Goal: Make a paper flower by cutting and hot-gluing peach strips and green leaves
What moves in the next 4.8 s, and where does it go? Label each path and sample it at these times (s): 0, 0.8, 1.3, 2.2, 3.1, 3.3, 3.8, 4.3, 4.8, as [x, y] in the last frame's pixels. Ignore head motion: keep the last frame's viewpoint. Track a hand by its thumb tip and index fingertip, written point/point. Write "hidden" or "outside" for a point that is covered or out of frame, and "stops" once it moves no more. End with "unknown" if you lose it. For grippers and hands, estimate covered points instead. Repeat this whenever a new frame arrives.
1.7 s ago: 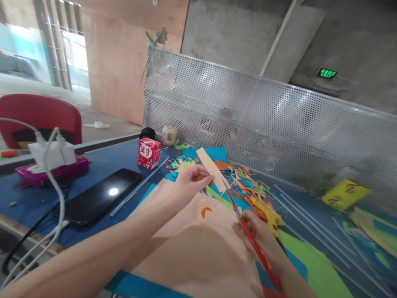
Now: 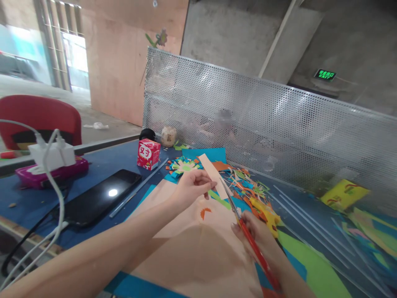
peach paper strip: [214, 175] [216, 179] [217, 182] [220, 184] [221, 188] [222, 190] [224, 193] stops
left hand: [220, 184]/[212, 185] [218, 181]/[217, 188] [219, 184]/[217, 192] [217, 179]/[216, 184] [221, 184]/[217, 190] [222, 186]/[218, 192] [225, 189]/[219, 195] stops
right hand: [231, 223]/[241, 230] [229, 226]/[241, 230] [229, 226]/[240, 229] [228, 225]/[241, 230] [228, 226]/[238, 227] [228, 225]/[239, 227] [229, 225]/[237, 225] [229, 228]/[238, 226] [227, 231]/[240, 229]

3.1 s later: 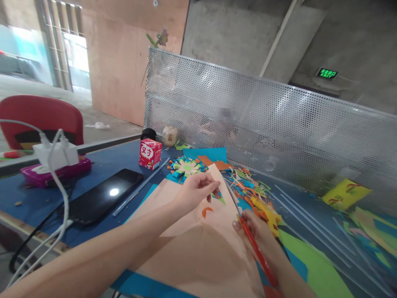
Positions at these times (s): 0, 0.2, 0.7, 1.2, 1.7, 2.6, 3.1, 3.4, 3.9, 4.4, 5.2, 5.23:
red and yellow scissors: [242, 221] [242, 221] [243, 221] [243, 222] [243, 221] [249, 213] [256, 214] [258, 209] [252, 212] [254, 213] [268, 204] [267, 204]
peach paper strip: [223, 187] [224, 189] [225, 192] [226, 193] [225, 194] [227, 201] [238, 201] [242, 199] [236, 219] [237, 212] [251, 199] [248, 193]
left hand: [223, 183]/[219, 190] [224, 185]/[219, 192] [227, 188]/[221, 195] [228, 188]/[221, 195] [228, 189]/[220, 195] [229, 200]/[222, 205] [218, 236]/[228, 218] [218, 229]/[229, 224] [227, 253]/[226, 245] [221, 245]/[238, 236] [256, 169]/[254, 176] [256, 171]/[253, 179]
right hand: [230, 225]/[240, 226] [230, 223]/[241, 226] [231, 223]/[238, 224] [231, 227]/[239, 225] [229, 230]/[241, 228] [232, 218]/[240, 215] [239, 211]/[249, 208] [242, 209]/[252, 205] [237, 220]/[244, 212] [239, 212]/[247, 209] [252, 200]/[262, 198] [251, 200]/[261, 198]

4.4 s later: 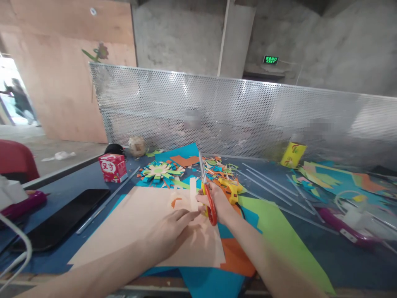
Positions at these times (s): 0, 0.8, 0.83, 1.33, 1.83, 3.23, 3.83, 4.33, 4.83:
red and yellow scissors: [207, 190] [216, 180] [216, 180] [200, 192] [196, 194] [193, 197] stops
peach paper strip: [194, 195] [205, 181] [204, 177] [186, 182] [180, 177] [181, 179] [181, 178] [183, 180] [183, 181]
left hand: [185, 225]/[198, 214] [208, 156]/[211, 162] [206, 158]/[210, 164] [183, 172]/[179, 172] [174, 168]/[171, 169] [178, 171]/[173, 171] [177, 170]/[174, 170] [179, 173]/[179, 172] [181, 175]/[179, 175]
right hand: [194, 194]/[202, 190] [205, 181]/[214, 177] [204, 182]/[213, 178] [191, 195]/[201, 193] [191, 201]/[202, 201] [189, 200]/[202, 204] stops

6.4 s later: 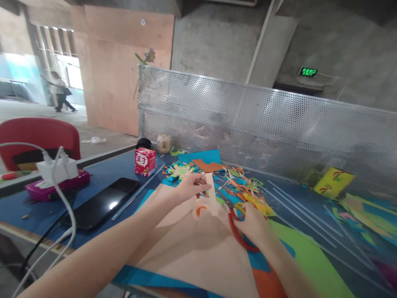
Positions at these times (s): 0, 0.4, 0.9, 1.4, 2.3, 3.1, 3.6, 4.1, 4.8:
red and yellow scissors: [233, 214] [228, 218] [228, 218] [228, 218] [228, 218] [232, 203] [228, 207] [224, 210] [224, 209]
peach paper strip: [212, 191] [217, 204] [226, 199] [243, 191] [223, 200] [192, 165] [192, 177] [200, 189] [198, 183]
peach paper flower with orange center: [201, 211] [201, 211] [208, 211] [216, 211] [211, 221] stops
left hand: [213, 187]/[208, 188] [221, 196]/[213, 197] [200, 207]/[197, 205] [220, 201]/[218, 196] [223, 202]/[215, 210] [197, 167]/[196, 170] [197, 176]/[201, 178] [204, 188]/[208, 191] [202, 182]/[205, 184]
right hand: [233, 215]/[239, 212] [224, 208]/[222, 206] [225, 205]/[227, 208] [235, 197]/[235, 198] [224, 210]/[226, 209] [243, 211]/[241, 201] [230, 210]/[233, 198] [228, 215]/[229, 203] [228, 214]/[229, 206]

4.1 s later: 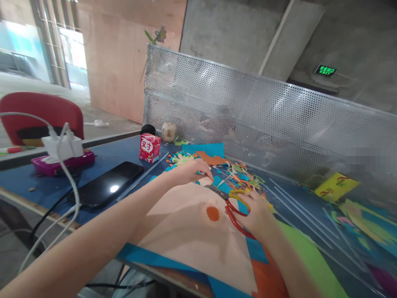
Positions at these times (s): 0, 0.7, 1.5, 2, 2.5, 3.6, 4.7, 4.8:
left hand: [209, 178]/[213, 182] [208, 173]/[210, 175] [206, 174]/[204, 177] [206, 178]/[207, 180] [206, 176]/[207, 177] [206, 178]/[207, 180] stops
right hand: [231, 207]/[232, 195] [231, 206]/[232, 199] [230, 204]/[232, 203] [229, 208]/[230, 202] [230, 207]/[231, 202] [230, 208]/[230, 204] stops

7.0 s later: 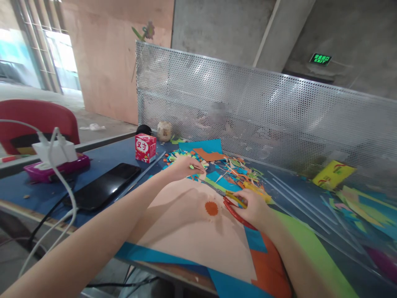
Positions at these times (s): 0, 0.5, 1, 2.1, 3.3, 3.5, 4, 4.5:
peach paper strip: [202, 174] [203, 176] [203, 176] [219, 192] [221, 194] [218, 195] [231, 187] [230, 188]
left hand: [203, 171]/[205, 173] [206, 174]/[207, 175] [206, 174]/[207, 175] [211, 197]/[209, 194] [193, 192]/[186, 193] [215, 171]/[209, 176] [236, 162]/[232, 164] [211, 196]/[207, 194]
right hand: [228, 202]/[230, 199] [228, 202]/[228, 199] [227, 202]/[228, 200] [224, 192]/[222, 195] [228, 196]/[226, 201] [226, 201]/[225, 204] [235, 188]/[234, 193] [233, 188]/[233, 190]

